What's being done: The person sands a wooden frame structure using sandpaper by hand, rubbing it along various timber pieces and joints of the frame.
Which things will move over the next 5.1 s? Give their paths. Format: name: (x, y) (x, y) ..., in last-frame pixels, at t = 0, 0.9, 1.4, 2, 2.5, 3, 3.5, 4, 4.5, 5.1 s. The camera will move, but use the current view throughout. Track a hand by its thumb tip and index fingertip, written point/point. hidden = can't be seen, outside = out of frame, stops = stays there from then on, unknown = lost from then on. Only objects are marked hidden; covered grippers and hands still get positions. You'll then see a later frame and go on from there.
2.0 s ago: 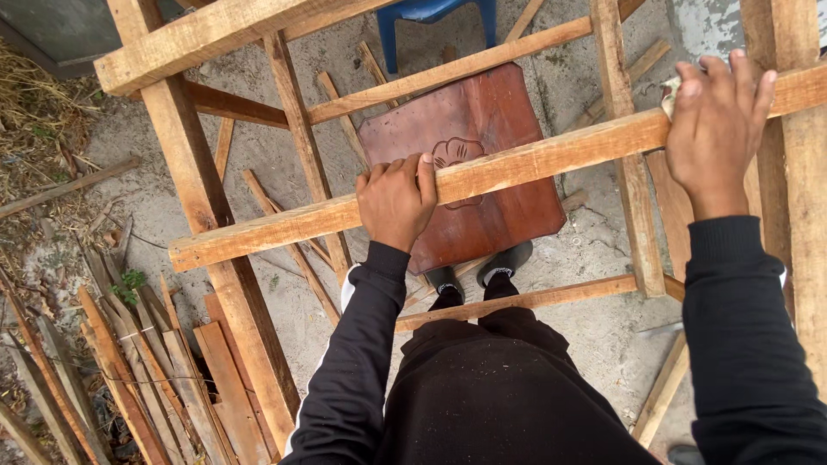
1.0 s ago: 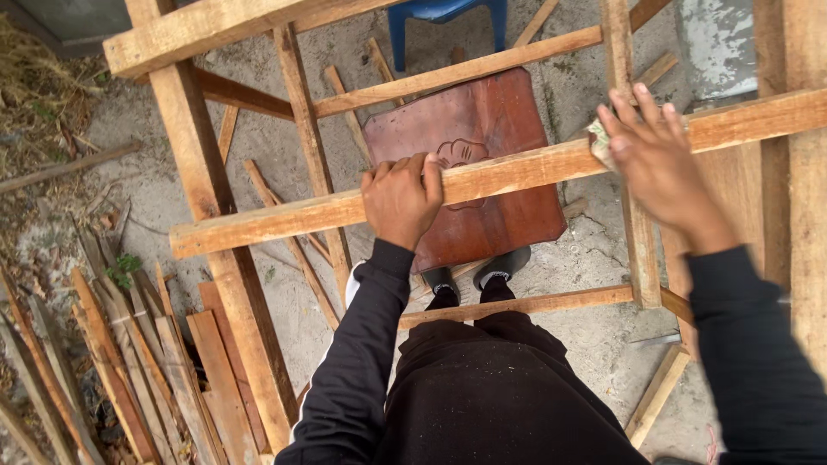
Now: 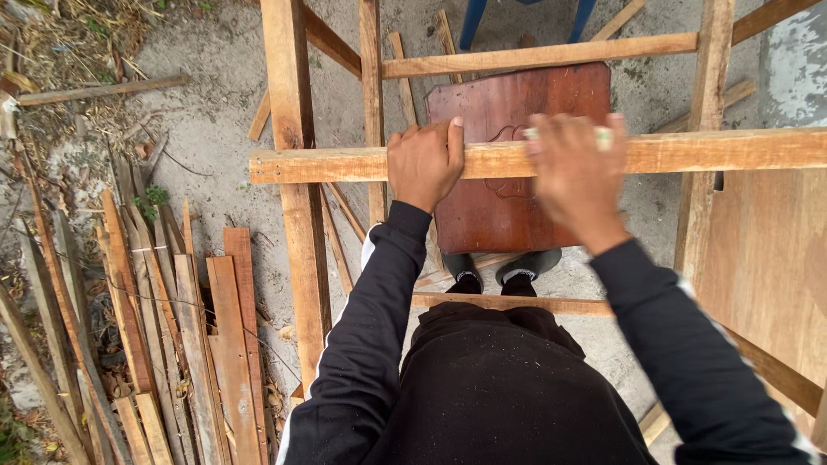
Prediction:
folded piece of sandpaper: (600, 137) (649, 153) (568, 169) (447, 168) (363, 167) (360, 170) (573, 165) (753, 152) (736, 155) (708, 142)
left hand: (457, 121)/(451, 142) (461, 118)/(454, 149) (457, 119)/(450, 154) (423, 110)/(435, 76) (307, 125)/(313, 107) (281, 118)/(293, 101) (314, 126)/(330, 112) (643, 97)/(623, 93) (687, 93)/(652, 122) (667, 97)/(638, 123)
right hand: (533, 140)/(541, 122) (627, 192)/(644, 111) (552, 189)/(543, 112) (430, 157)/(425, 114) (374, 190)/(340, 119) (363, 189)/(335, 119) (558, 180)/(551, 100) (719, 188)/(734, 88) (706, 190)/(722, 99) (699, 131)/(727, 130)

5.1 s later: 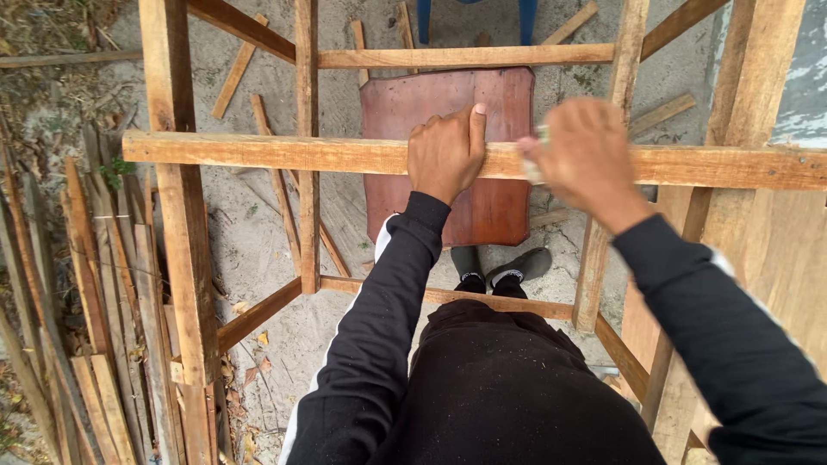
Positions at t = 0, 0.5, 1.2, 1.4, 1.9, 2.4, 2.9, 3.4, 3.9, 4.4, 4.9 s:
folded piece of sandpaper: (536, 152) (584, 140) (686, 147) (568, 146) (571, 145) (666, 132) (737, 138) (746, 132) (759, 137) (734, 124) (770, 143)
left hand: (479, 107)/(472, 129) (484, 105)/(478, 123) (483, 107)/(474, 130) (484, 103)/(476, 127) (487, 111)/(474, 142) (487, 113)/(475, 138) (548, 115)/(531, 104) (712, 133)/(687, 126) (706, 134)/(690, 116) (706, 125)/(681, 119) (696, 122)/(666, 130)
right hand: (524, 141)/(556, 142) (575, 126)/(609, 135) (680, 134)/(715, 126) (566, 126)/(588, 133) (592, 129)/(601, 134) (691, 126)/(690, 138) (759, 137)/(764, 145) (770, 114)/(775, 115) (786, 129)/(783, 114) (763, 104)/(763, 98) (744, 140)/(789, 109)

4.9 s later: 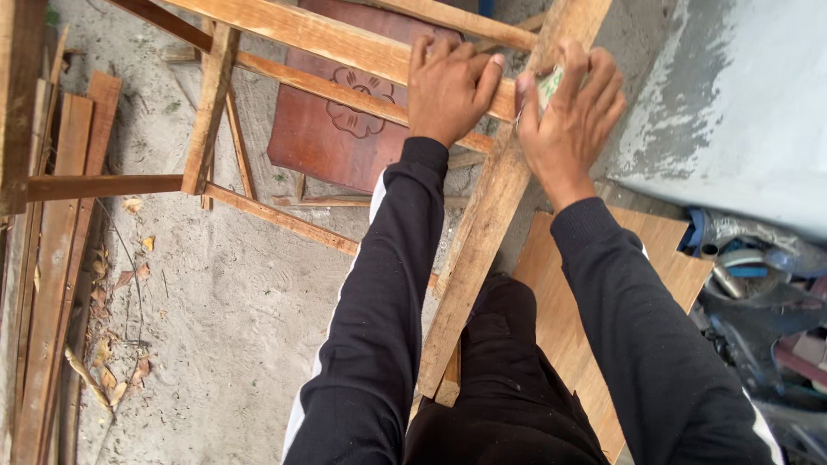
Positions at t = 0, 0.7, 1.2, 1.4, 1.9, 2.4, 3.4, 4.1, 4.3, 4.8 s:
folded piece of sandpaper: (547, 90) (524, 94) (540, 90) (593, 88) (548, 32) outside (538, 48) (513, 42) outside outside
left hand: (498, 56)/(486, 68) (493, 47)/(486, 63) (492, 40)/(483, 61) (489, 39)/(483, 60) (482, 25)/(478, 42) (506, 27)/(483, 15) (498, 60)/(474, 26) (482, 54)/(436, 45) (480, 58)/(434, 45) outside
right hand: (527, 81)/(563, 58) (512, 132)/(521, 94) (573, 125)/(546, 83) (634, 97)/(597, 81) (580, 40)/(537, 41) outside (557, 33)/(541, 55) (523, 25)/(507, 52) outside outside

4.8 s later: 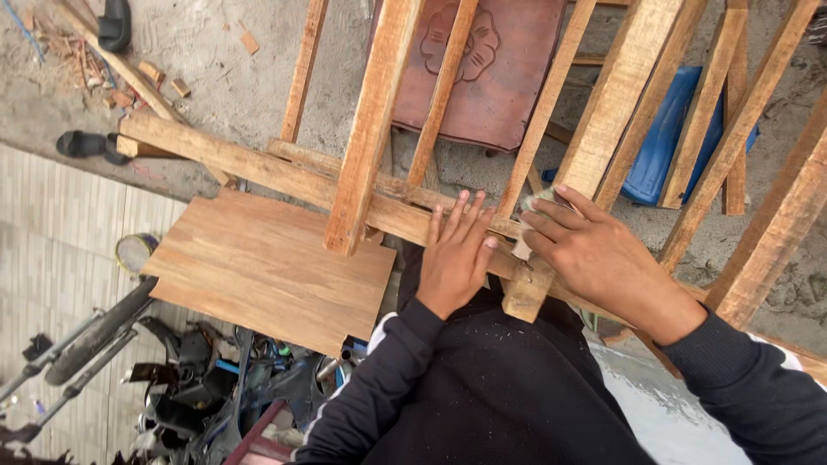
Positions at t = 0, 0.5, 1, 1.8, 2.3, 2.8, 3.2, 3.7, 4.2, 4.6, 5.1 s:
folded piece of sandpaper: (535, 217) (538, 226) hidden hidden hidden hidden hidden (618, 35) (623, 15) (619, 57) (621, 107)
left hand: (493, 238)/(490, 204) (517, 265)/(500, 213) (522, 266)/(500, 208) (573, 258)/(529, 235) (562, 262)/(521, 218) (570, 262)/(530, 208) (574, 252)/(536, 189) (588, 225)/(550, 156) (586, 217)/(559, 150) (594, 218)/(558, 152) (587, 200)/(567, 149)
right hand: (552, 252)/(531, 231) (525, 267)/(526, 226) (518, 232)/(529, 220) (539, 217)/(553, 198) (542, 223)/(553, 204) (557, 157)/(575, 151) (572, 123)/(584, 108) (597, 70)/(608, 57) (604, 41)/(612, 25) (607, 80)/(614, 76) (620, 116)/(625, 81)

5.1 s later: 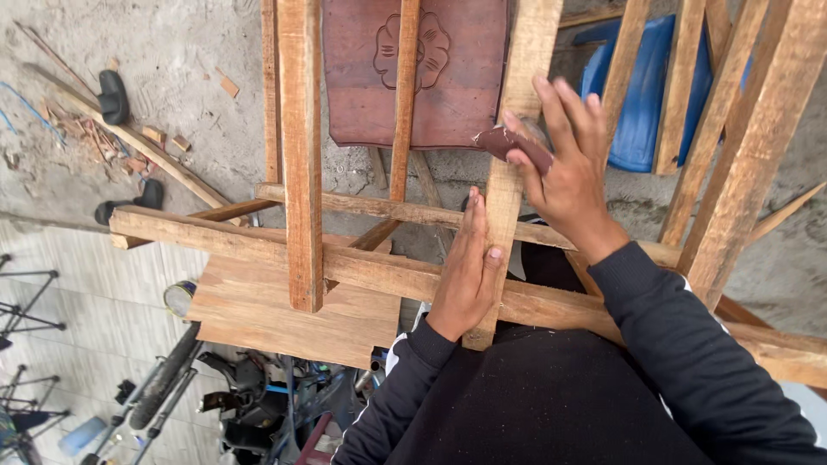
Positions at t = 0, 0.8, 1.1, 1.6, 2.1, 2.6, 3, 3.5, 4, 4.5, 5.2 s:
folded piece of sandpaper: (513, 146) (514, 92) (515, 157) (503, 140) (523, 142) hidden hidden hidden hidden hidden hidden
left hand: (496, 246)/(472, 195) (496, 246)/(474, 197) (494, 244)/(473, 196) (494, 242)/(473, 194) (494, 242)/(475, 196) (494, 242)/(470, 199) (494, 242)/(471, 198) (500, 241)/(475, 199) (479, 237)/(457, 193) (453, 253)/(438, 199) (471, 254)/(461, 209)
right hand: (513, 156)/(511, 120) (505, 104)/(524, 98) (503, 181)/(510, 167) (484, 174)/(513, 133) (529, 128)/(539, 94) (489, 102)/(478, 56) (479, 96)/(472, 44) (484, 71)/outside (473, 147)/(466, 84) (469, 206)/(461, 149) (470, 200)/(463, 141)

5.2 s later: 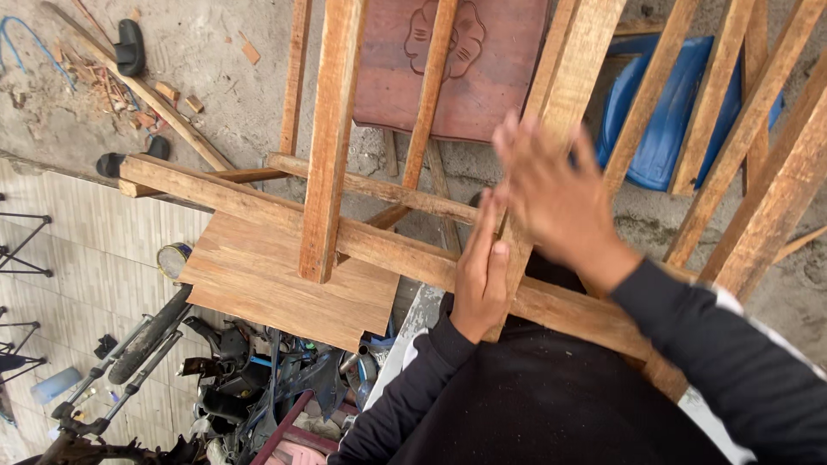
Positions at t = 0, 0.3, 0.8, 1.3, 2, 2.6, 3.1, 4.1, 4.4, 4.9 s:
folded piece of sandpaper: hidden hidden (522, 198) (487, 233) (532, 176) (578, 119) hidden hidden (590, 298) (554, 276)
left hand: (495, 243)/(488, 198) (458, 249)/(466, 206) (493, 252)/(494, 210) (464, 241)/(473, 201) (533, 233)/(521, 177) (530, 226)/(515, 175) (529, 221)/(519, 171) (519, 222)/(518, 174) (537, 257)/(520, 195) (513, 274)/(499, 219)
right hand: (500, 189)/(501, 127) (480, 248)/(488, 187) (499, 208)/(521, 171) (491, 264)/(490, 213) (571, 145)/(563, 129) (568, 137)/(585, 104) (587, 75)/(613, 41) (519, 280)/(532, 239) (578, 305)/(573, 264) (514, 242)/(517, 203)

